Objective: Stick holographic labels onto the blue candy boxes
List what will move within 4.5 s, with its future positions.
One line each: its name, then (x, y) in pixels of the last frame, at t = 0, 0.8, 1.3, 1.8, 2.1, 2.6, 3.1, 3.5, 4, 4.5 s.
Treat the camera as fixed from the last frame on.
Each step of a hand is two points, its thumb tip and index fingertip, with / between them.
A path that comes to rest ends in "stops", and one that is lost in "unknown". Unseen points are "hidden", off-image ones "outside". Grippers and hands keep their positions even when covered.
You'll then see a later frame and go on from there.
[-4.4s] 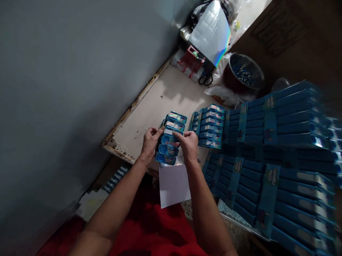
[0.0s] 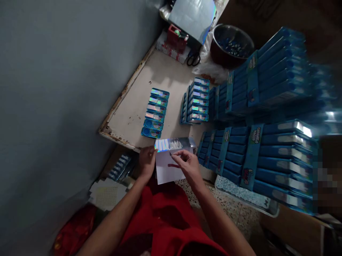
holographic label: (175, 151) (150, 120) (148, 123) stops
holographic label: hidden hidden hidden hidden hidden (158, 141) (149, 137) (147, 132) stops
left hand: (159, 149)/(156, 149) (145, 117)/(144, 118) (144, 119)/(143, 120) (144, 121)/(137, 119) (141, 135)/(141, 132) (136, 131)/(154, 138) (140, 133)/(140, 135) (138, 127)/(139, 130) (141, 128)/(141, 131) (150, 149)/(147, 149)
right hand: (172, 155)/(173, 157) (155, 118)/(157, 124) (154, 122)/(155, 126) (156, 119)/(164, 126) (152, 120)/(162, 127) (154, 126)/(164, 134) (151, 132)/(164, 130) (150, 129)/(157, 128) (152, 130)/(160, 128) (181, 139)/(184, 145)

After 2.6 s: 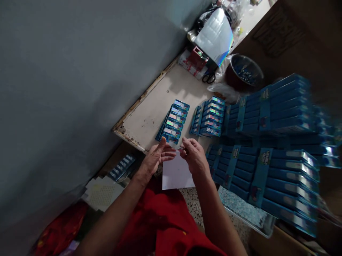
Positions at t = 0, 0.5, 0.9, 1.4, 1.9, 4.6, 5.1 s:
white label backing sheet: (177, 171) (177, 171) (177, 171) (177, 171) (180, 166) (201, 175) (201, 175)
six-pack of blue candy boxes: (306, 192) (306, 192) (306, 192) (306, 192) (306, 192) hidden (297, 150)
holographic label: (178, 149) (168, 144) (164, 138) (165, 139) (163, 138) hidden hidden
left hand: (163, 138)/(173, 146) (163, 139)/(161, 141) (161, 133)/(159, 136) (162, 134)/(159, 137) (163, 154)/(160, 154) unknown
right hand: (183, 137)/(186, 144) (175, 140)/(184, 140) (171, 136)/(177, 137) (172, 137)/(180, 137) (194, 149)/(195, 155) unknown

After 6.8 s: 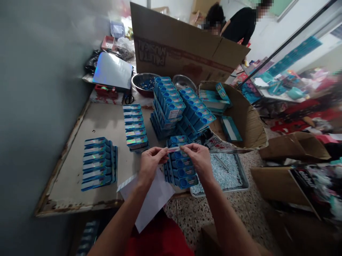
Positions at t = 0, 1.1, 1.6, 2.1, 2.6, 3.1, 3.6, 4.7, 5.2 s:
holographic label: (174, 149) (176, 139) stops
holographic label: hidden hidden (185, 154) (179, 154) (176, 159) (177, 158) (179, 154) (175, 149) (174, 147)
left hand: (170, 147)/(167, 151) (166, 142)/(160, 145) (190, 161)/(181, 154) (180, 157)/(179, 155) (171, 162)/(172, 151) (171, 154)/(171, 155) (181, 156)/(179, 150) (173, 148)/(169, 146) (171, 144)/(168, 142)
right hand: (180, 146)/(181, 149) (184, 132)/(189, 138) (187, 131)/(188, 140) (178, 151)/(184, 146) (182, 153)/(187, 150) (182, 153)/(186, 150) (184, 153)/(187, 152) (181, 146)/(183, 144) (180, 144)/(182, 141)

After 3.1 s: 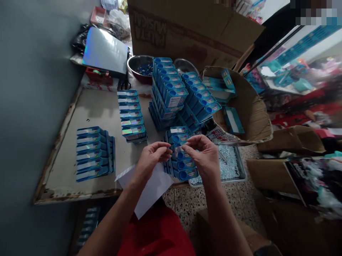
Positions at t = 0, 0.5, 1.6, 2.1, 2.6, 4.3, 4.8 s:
six-pack of blue candy boxes: (90, 153) (90, 153) (90, 153) (90, 153) (90, 153) (65, 165) (60, 146)
holographic label: (178, 150) (179, 146) (176, 140) (174, 138) (175, 138) (178, 140) (178, 140)
left hand: (171, 146)/(171, 147) (182, 149)/(180, 142) (173, 140)/(168, 137) (171, 135)/(167, 134) (172, 137)/(167, 136) (58, 166)/(63, 159) (48, 145)/(58, 143)
right hand: (183, 145)/(188, 142) (185, 145)/(188, 144) (182, 138)/(184, 136) (181, 135)/(183, 133) (180, 136)/(187, 131) (63, 168)/(83, 150) (58, 147)/(81, 128)

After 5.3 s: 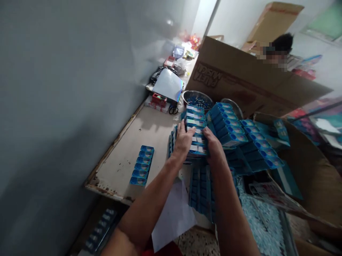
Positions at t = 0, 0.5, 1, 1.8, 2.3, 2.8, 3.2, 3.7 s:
white label backing sheet: (174, 213) (174, 213) (168, 209) (167, 220) (166, 219) (165, 225) (164, 222) (163, 213)
six-pack of blue candy boxes: (169, 140) (195, 128) stops

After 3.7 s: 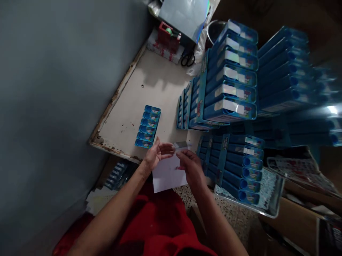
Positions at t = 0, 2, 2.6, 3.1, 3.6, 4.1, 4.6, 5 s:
holographic label: (181, 145) (151, 110) stops
left hand: (161, 137)/(172, 145) (144, 109)/(137, 108) (142, 112)/(142, 116) (142, 111)/(140, 114) (142, 111)/(140, 114) (143, 126)/(140, 124) (175, 146)/(174, 145) (173, 149)/(175, 149)
right hand: (177, 152)/(178, 154) (156, 108)/(163, 111) (148, 100)/(154, 108) (151, 114)/(156, 111) (153, 114)/(156, 111) (165, 127)/(171, 128) unknown

